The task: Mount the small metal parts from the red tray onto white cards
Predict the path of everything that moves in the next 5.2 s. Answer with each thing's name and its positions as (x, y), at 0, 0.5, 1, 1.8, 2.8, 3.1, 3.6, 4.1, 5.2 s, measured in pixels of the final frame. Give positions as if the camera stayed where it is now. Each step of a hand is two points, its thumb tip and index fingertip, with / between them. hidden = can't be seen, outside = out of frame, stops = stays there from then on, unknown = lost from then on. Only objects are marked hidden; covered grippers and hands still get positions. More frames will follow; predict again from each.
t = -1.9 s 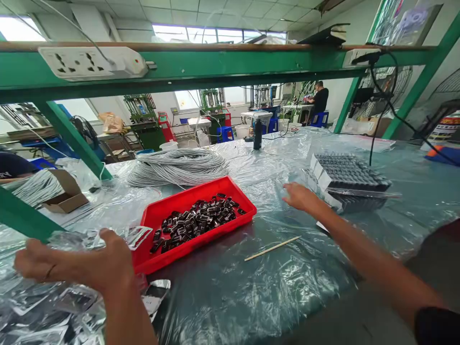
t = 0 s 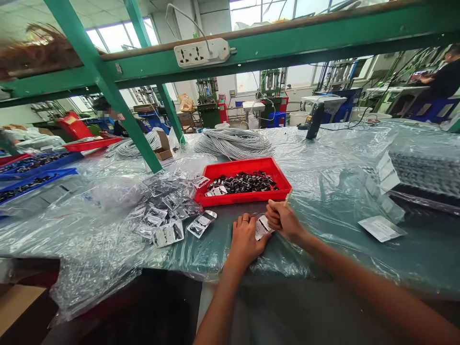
thin wooden stick: (279, 211) (264, 198) (272, 202) (263, 217) (278, 213) stops
white packaging card: (262, 227) (260, 230) (263, 230) (253, 235) (233, 160) (234, 164) (230, 166) (237, 169) (217, 166)
left hand: (269, 233)/(259, 220) (264, 238)/(255, 225) (267, 240)/(254, 222) (260, 243)/(250, 230) (232, 162)/(230, 158) (234, 167)/(232, 162) (233, 170)/(230, 166) (235, 173)/(235, 169) (219, 166)/(218, 165)
right hand: (264, 196)/(276, 213) (249, 188)/(259, 204) (257, 196)/(270, 213) (248, 207)/(261, 224) (233, 166)/(230, 160) (235, 171)/(232, 170) (233, 175)/(238, 179) (231, 177)/(237, 182) (239, 182)/(246, 185)

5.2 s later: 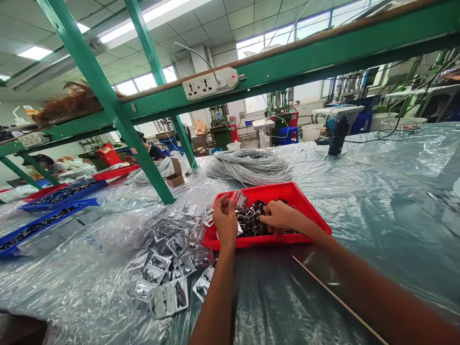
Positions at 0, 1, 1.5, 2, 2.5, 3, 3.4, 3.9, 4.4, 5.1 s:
white packaging card: (221, 233) (221, 233) (221, 233) (221, 233) (221, 233) (221, 233) (221, 233) (221, 233) (224, 235) (185, 266)
white packaging card: (231, 200) (248, 203) (249, 205) (250, 209) (245, 206) (243, 203) (238, 206) (210, 200) hidden hidden
left hand: (234, 199)/(233, 197) (254, 207)/(249, 199) (255, 209)/(251, 205) (257, 213)/(253, 209) (251, 210)/(247, 207) (245, 202)/(246, 198) (251, 207)/(243, 202) (218, 198)/(211, 197) (150, 243)/(137, 242) (164, 263)/(153, 247)
right hand: (259, 218)/(269, 224) (251, 210)/(250, 205) (250, 216)/(258, 213) (252, 219)/(257, 222) (260, 216)/(264, 225) (253, 212)/(245, 199) (249, 212)/(244, 200) (270, 206)/(265, 202) (239, 234)/(227, 232) (320, 264)/(304, 244)

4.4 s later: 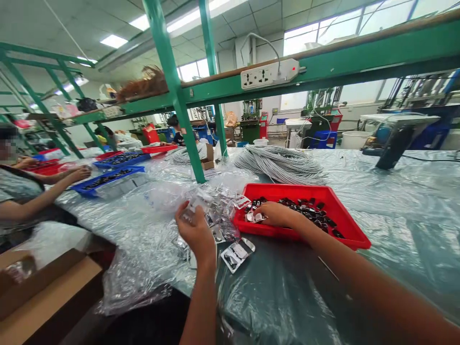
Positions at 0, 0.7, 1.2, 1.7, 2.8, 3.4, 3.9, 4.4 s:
thin wooden stick: (331, 271) (331, 271) (331, 271) (331, 271) (325, 241) (319, 234) (331, 257) (314, 240)
white packaging card: (254, 217) (218, 232) stops
white packaging card: outside outside outside (304, 278) (309, 285) (306, 289) (304, 290) (302, 291)
left hand: (197, 205)/(187, 202) (199, 226)/(192, 212) unknown
right hand: (264, 221)/(253, 217) (352, 267)/(336, 245) outside/(447, 297) (348, 304)/(344, 294) (318, 244)/(318, 269) (305, 235)/(306, 257) (309, 261)/(316, 290) (294, 241)/(297, 264)

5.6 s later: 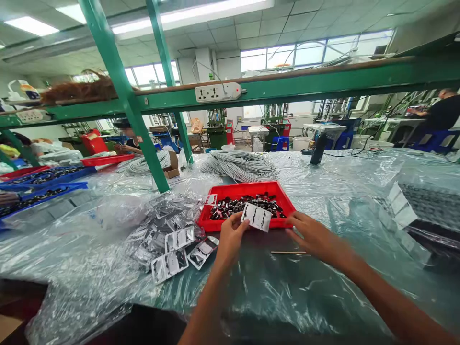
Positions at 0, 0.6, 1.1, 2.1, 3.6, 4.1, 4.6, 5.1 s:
white packaging card: (256, 217) (241, 188) (243, 188) (239, 189) (235, 189) (203, 184) hidden hidden
left hand: (252, 220)/(247, 213) (239, 190)/(238, 192) (243, 193)/(241, 190) (240, 191)/(240, 191) (242, 192)/(240, 192) (208, 188)/(208, 189) unknown
right hand: (288, 231)/(284, 231) (242, 196)/(238, 187) (245, 193)/(242, 189) (243, 199)/(240, 185) (242, 198)/(240, 186) (254, 191)/(248, 184) (254, 186)/(247, 180) (254, 182)/(247, 174)

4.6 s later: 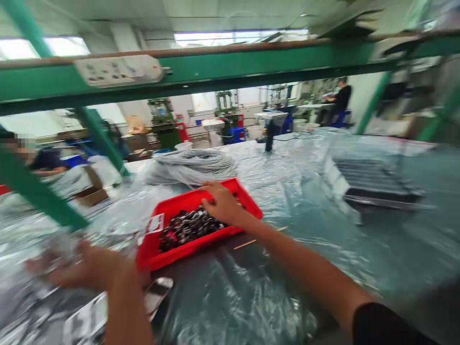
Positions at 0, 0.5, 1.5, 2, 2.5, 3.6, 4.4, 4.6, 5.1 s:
right hand: (208, 197)/(198, 190) (206, 192)/(195, 185) outside unknown

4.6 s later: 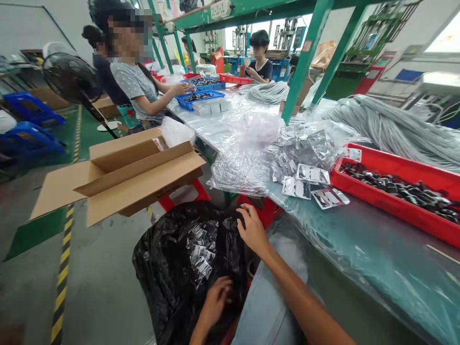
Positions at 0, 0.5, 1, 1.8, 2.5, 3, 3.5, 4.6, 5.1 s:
black plastic bag: (193, 268) (194, 275) (199, 273) (187, 275) (189, 250) (187, 267) (194, 250) (187, 257) (185, 269)
handful of packaged cards: (286, 171) (291, 171) (298, 177) (167, 281) (161, 290) stops
handful of packaged cards: hidden hidden hidden (302, 150) (289, 148) (325, 128) (160, 287) hidden hidden
handful of packaged cards: hidden hidden hidden hidden hidden (292, 168) (292, 168) (290, 166) (310, 148)
left hand: (221, 286)/(222, 281) (176, 248)/(174, 250) (138, 250)/(142, 244) (152, 223)/(148, 238) (155, 220)/(136, 235) (152, 222)/(146, 239) (153, 218)/(148, 232) (154, 221)/(146, 239) (150, 222)/(146, 241)
right hand: (242, 219)/(238, 208) (291, 180)/(285, 165) (306, 170)/(296, 169) (177, 274)/(167, 274) (291, 161)/(289, 135) (320, 136)/(326, 116) (152, 308)/(141, 292) (278, 179)/(277, 160) (311, 157)/(302, 145)

